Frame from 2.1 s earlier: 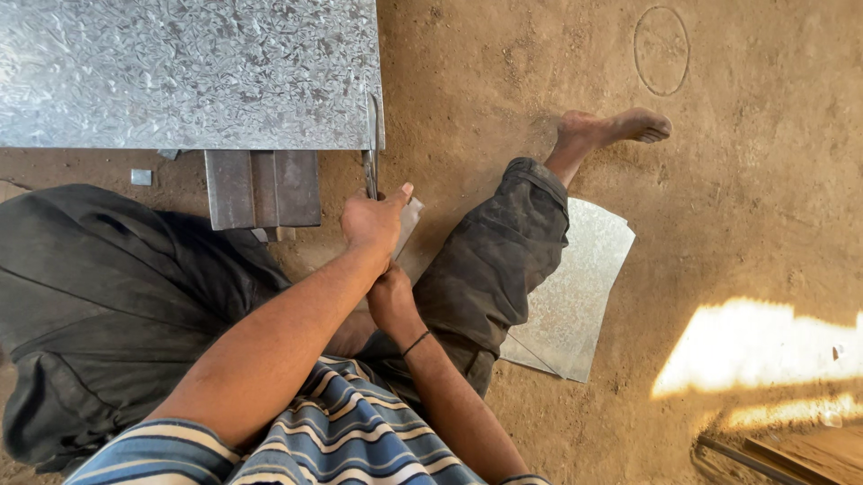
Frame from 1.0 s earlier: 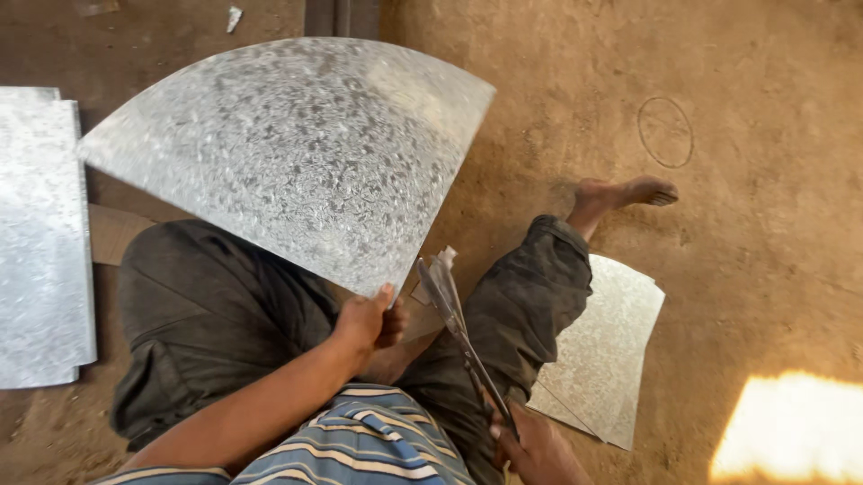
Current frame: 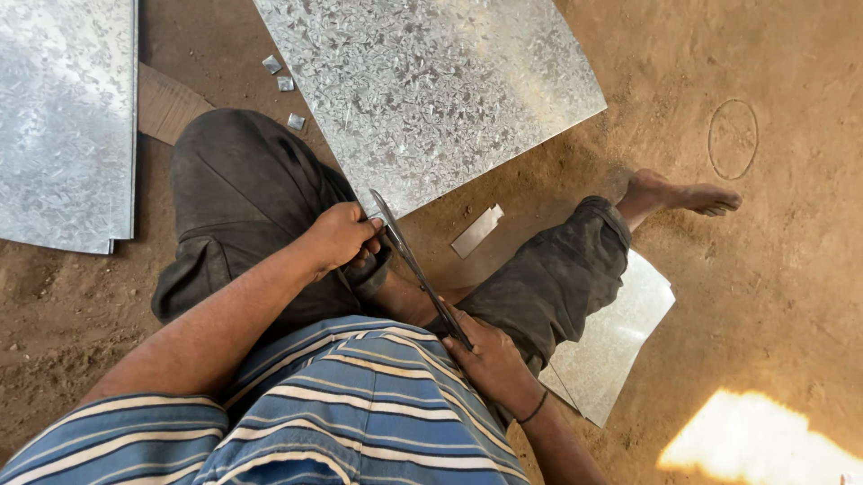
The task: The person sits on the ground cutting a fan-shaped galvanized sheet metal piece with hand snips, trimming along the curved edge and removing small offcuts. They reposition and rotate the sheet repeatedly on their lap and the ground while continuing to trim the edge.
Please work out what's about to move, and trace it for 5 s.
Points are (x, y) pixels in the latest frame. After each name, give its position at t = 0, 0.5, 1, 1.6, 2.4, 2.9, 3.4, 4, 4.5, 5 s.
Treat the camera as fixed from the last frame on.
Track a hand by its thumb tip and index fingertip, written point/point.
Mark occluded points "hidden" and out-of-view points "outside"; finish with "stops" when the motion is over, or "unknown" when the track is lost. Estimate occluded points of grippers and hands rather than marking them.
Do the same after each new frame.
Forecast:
fan-shaped galvanized metal sheet: (425, 88) (419, 74) (419, 74) (419, 74) (419, 74) (419, 74) (419, 74) (419, 74) (419, 74) (427, 38)
long-handled metal snips: (419, 272) (416, 271) (416, 263) (412, 270) (410, 254) (404, 253) (411, 248) (447, 309) (446, 300) (446, 302)
small square metal offcut: hidden hidden hidden (381, 222) (381, 222) (381, 222) (381, 222) (381, 211) (266, 64) (274, 74)
left hand: (380, 221)/(379, 234) (387, 228)/(376, 242) (452, 325)/(453, 321) (441, 325)/(445, 322) (426, 325)/(433, 311) (430, 312)/(431, 308) (433, 304)/(432, 285) (383, 212)/(368, 225) (266, 70)/(252, 68) (361, 132)/(330, 68)
right hand: (446, 341)/(444, 304) (441, 336)/(451, 312) (453, 344)/(454, 325) (437, 350)/(446, 352) (449, 348)/(437, 327) (432, 328)/(437, 324) (445, 339)/(458, 340) (468, 369)/(466, 374) (465, 349)/(468, 369) (482, 314)/(481, 334)

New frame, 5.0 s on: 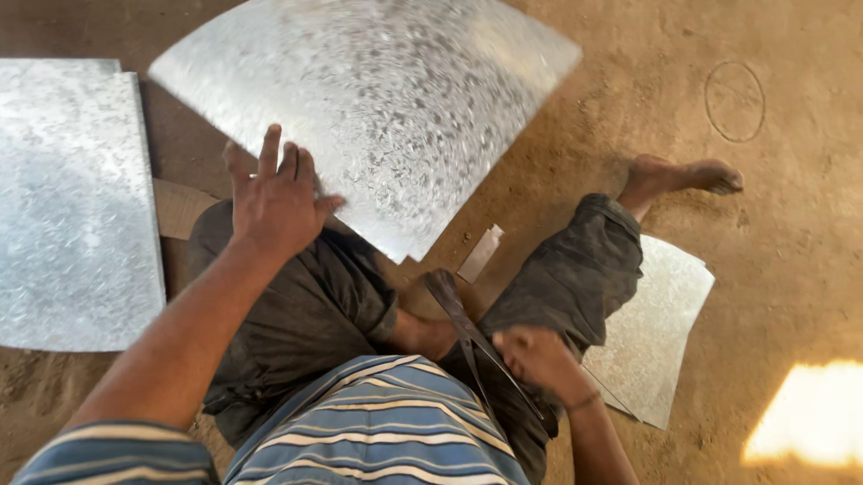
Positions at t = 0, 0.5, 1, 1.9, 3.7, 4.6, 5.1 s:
fan-shaped galvanized metal sheet: (371, 108) (339, 86) (380, 97) (359, 92) (352, 111) (330, 71) (285, 212)
small notched metal marking gauge: (480, 253) (485, 253) (505, 249) (492, 263) (479, 92) (497, 168) (505, 206)
small square metal offcut: (258, 164) (266, 170) (274, 177) (274, 177) hidden hidden hidden
left hand: (343, 194)/(305, 146) (256, 110)/(170, 66) (330, 203)/(287, 194) (431, 227)/(444, 158) (429, 243)/(450, 178) (300, 178)/(338, 144) (425, 290)/(427, 265)
right hand: (497, 336)/(502, 355) (478, 234)/(504, 249) (507, 230)/(512, 219) (489, 239)/(488, 227) (493, 67)/(469, 62) (486, 242)/(478, 222) (508, 206)/(503, 196)

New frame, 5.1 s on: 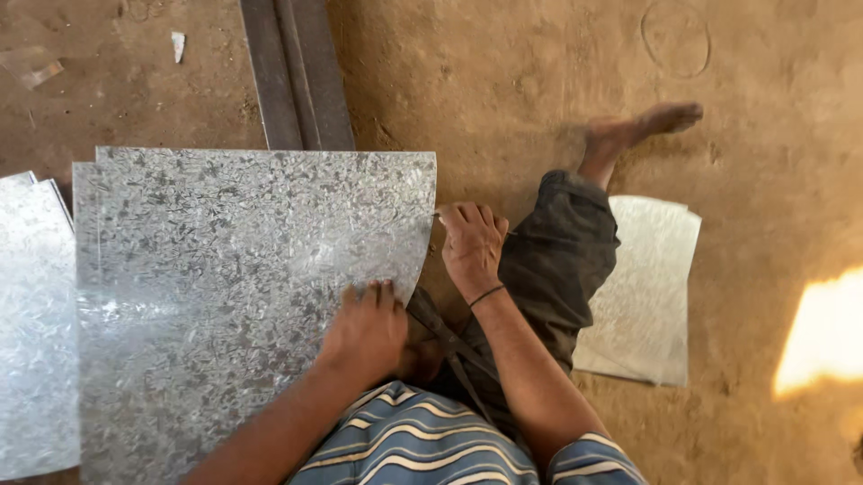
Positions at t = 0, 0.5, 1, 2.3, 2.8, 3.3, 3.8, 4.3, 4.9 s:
fan-shaped galvanized metal sheet: (222, 290) (236, 272) (232, 279) (232, 279) (232, 279) (232, 291) (242, 272) (267, 208) (258, 204)
small notched metal marking gauge: (452, 218) (464, 215) (446, 184) (448, 175) (450, 188) (446, 288) (436, 248) (445, 180) (427, 220)
left hand: (389, 326)/(387, 299) (377, 288)/(400, 203) (377, 288)/(399, 208) (377, 288)/(400, 205) (376, 288)/(399, 205) (379, 294)/(389, 218) (385, 282)/(382, 236) (395, 218)/(392, 182) (328, 306)/(336, 265)
right hand: (451, 220)/(442, 212) (445, 217)/(434, 204) (451, 189)/(436, 178) (451, 179)/(438, 169) (453, 193)/(439, 183) (428, 293)/(415, 281) (431, 256)/(416, 241) (439, 181)/(428, 161) (416, 224)/(403, 216)

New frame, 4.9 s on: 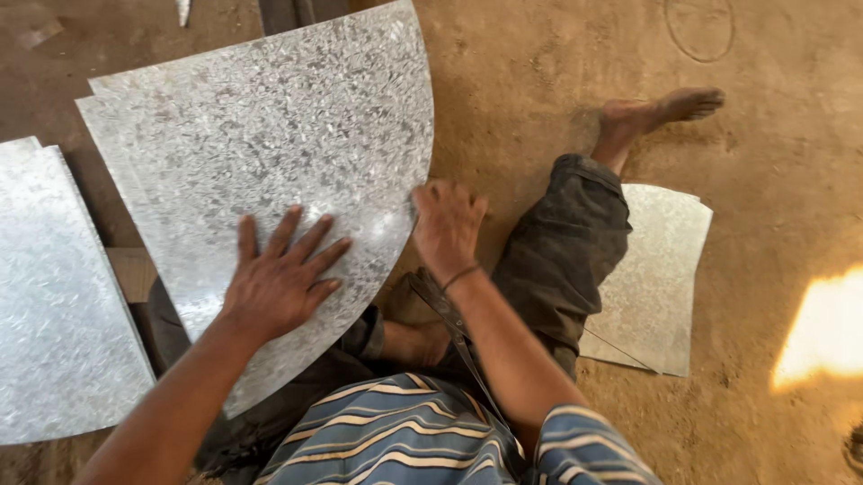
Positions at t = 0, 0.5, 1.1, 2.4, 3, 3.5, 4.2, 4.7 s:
fan-shaped galvanized metal sheet: (263, 175) (296, 118) (301, 111) (293, 135) stops
small notched metal marking gauge: (438, 198) (462, 166) (478, 172) (457, 262) (485, 231) (479, 212) (490, 277) (450, 257)
left hand: (334, 284)/(342, 241) (399, 162)/(395, 128) (400, 275)/(410, 202) (384, 188)/(402, 163) (419, 222)/(409, 153) (418, 228)/(407, 159) (419, 218)/(409, 150) (412, 201)/(399, 147)
right hand: (427, 201)/(414, 193) (448, 166)/(436, 149) (454, 161)/(442, 152) (454, 228)/(469, 230) (495, 236)/(488, 227) (471, 205)/(458, 202) (471, 280)/(459, 273) (470, 356)/(483, 338)

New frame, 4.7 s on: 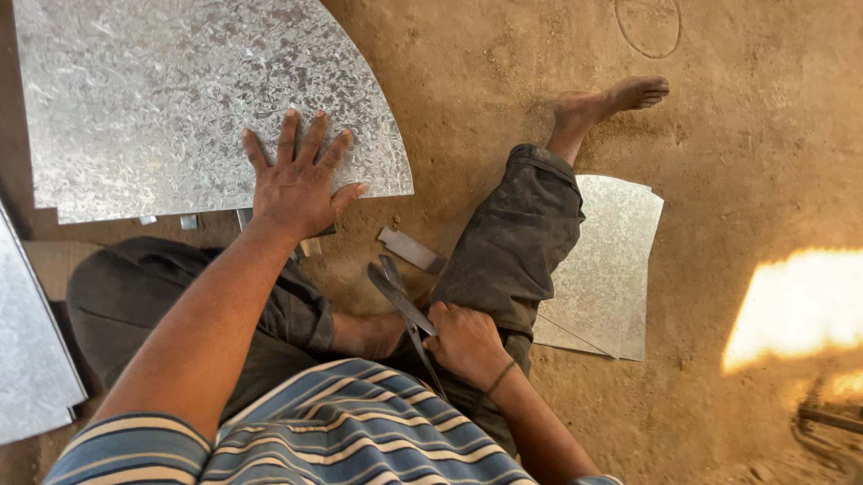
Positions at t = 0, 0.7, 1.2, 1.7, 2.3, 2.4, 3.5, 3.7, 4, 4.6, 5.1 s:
fan-shaped galvanized metal sheet: (202, 101) (223, 93) (166, 93) (157, 106) (159, 121) (161, 123) (173, 136) (173, 136) (173, 136) (153, 105) (147, 96)
long-handled metal snips: (410, 313) (443, 277) (408, 252) (373, 204) (378, 202) (380, 203) (389, 200) (394, 200) (398, 201) (384, 237) (425, 256)
left hand: (360, 186)/(345, 130) (345, 174)/(365, 181) (299, 117)/(316, 121) (326, 138)/(332, 146) (327, 140)/(334, 148) (328, 140)/(335, 148) (410, 190)/(407, 227) (410, 190)/(408, 227) (409, 189)/(412, 227) (274, 119)/(301, 131) (256, 192)/(256, 190)
right hand: (424, 343)/(438, 325) (453, 378)/(442, 335) (419, 341)/(421, 302) (385, 294)/(390, 253) (391, 294)/(401, 252) (393, 294)/(404, 251) (418, 297)/(424, 295) (423, 305)/(428, 297) (428, 300)/(433, 299) (412, 336)/(411, 284) (439, 345)/(442, 298)

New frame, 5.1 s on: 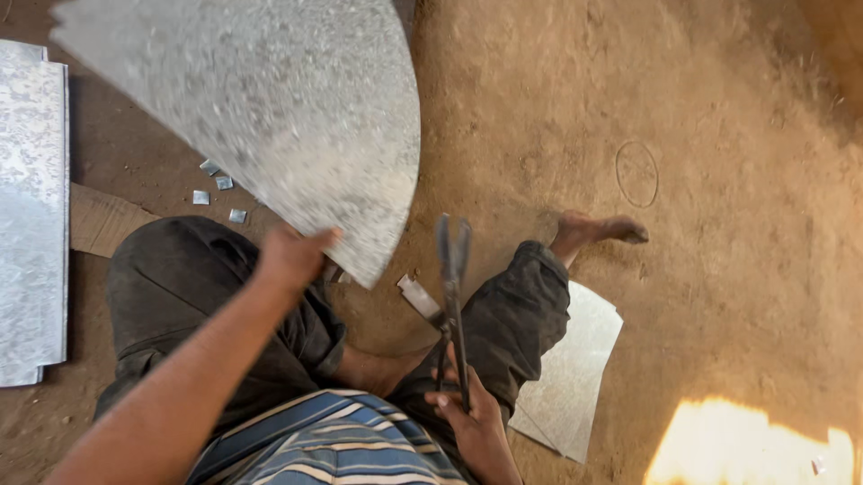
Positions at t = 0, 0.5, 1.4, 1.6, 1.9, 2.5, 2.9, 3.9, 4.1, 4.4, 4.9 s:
fan-shaped galvanized metal sheet: (276, 108) (340, 87) (350, 99) (347, 109) (346, 119) (344, 137) (346, 140) (338, 142) (338, 130) (337, 125) (334, 138)
long-handled metal snips: (452, 313) (371, 316) (331, 311) (325, 295) (308, 286) (301, 283) (302, 282) (304, 277) (307, 279) (307, 270) (301, 271)
left hand: (345, 216)/(340, 213) (310, 192)/(281, 188) (289, 214)/(284, 226) (294, 214)/(294, 225) (284, 213)/(288, 226) (282, 217)/(286, 228) (280, 218)/(285, 230) (288, 208)/(291, 224) stops
right hand: (441, 397)/(452, 354) (393, 393)/(396, 353) (351, 390)/(356, 358) (337, 372)/(340, 340) (306, 367)/(319, 320) (302, 366)/(316, 315) (301, 366)/(319, 316) (297, 349)/(306, 351) (306, 355)/(322, 360) (307, 342)/(312, 355) (297, 338)/(300, 361)

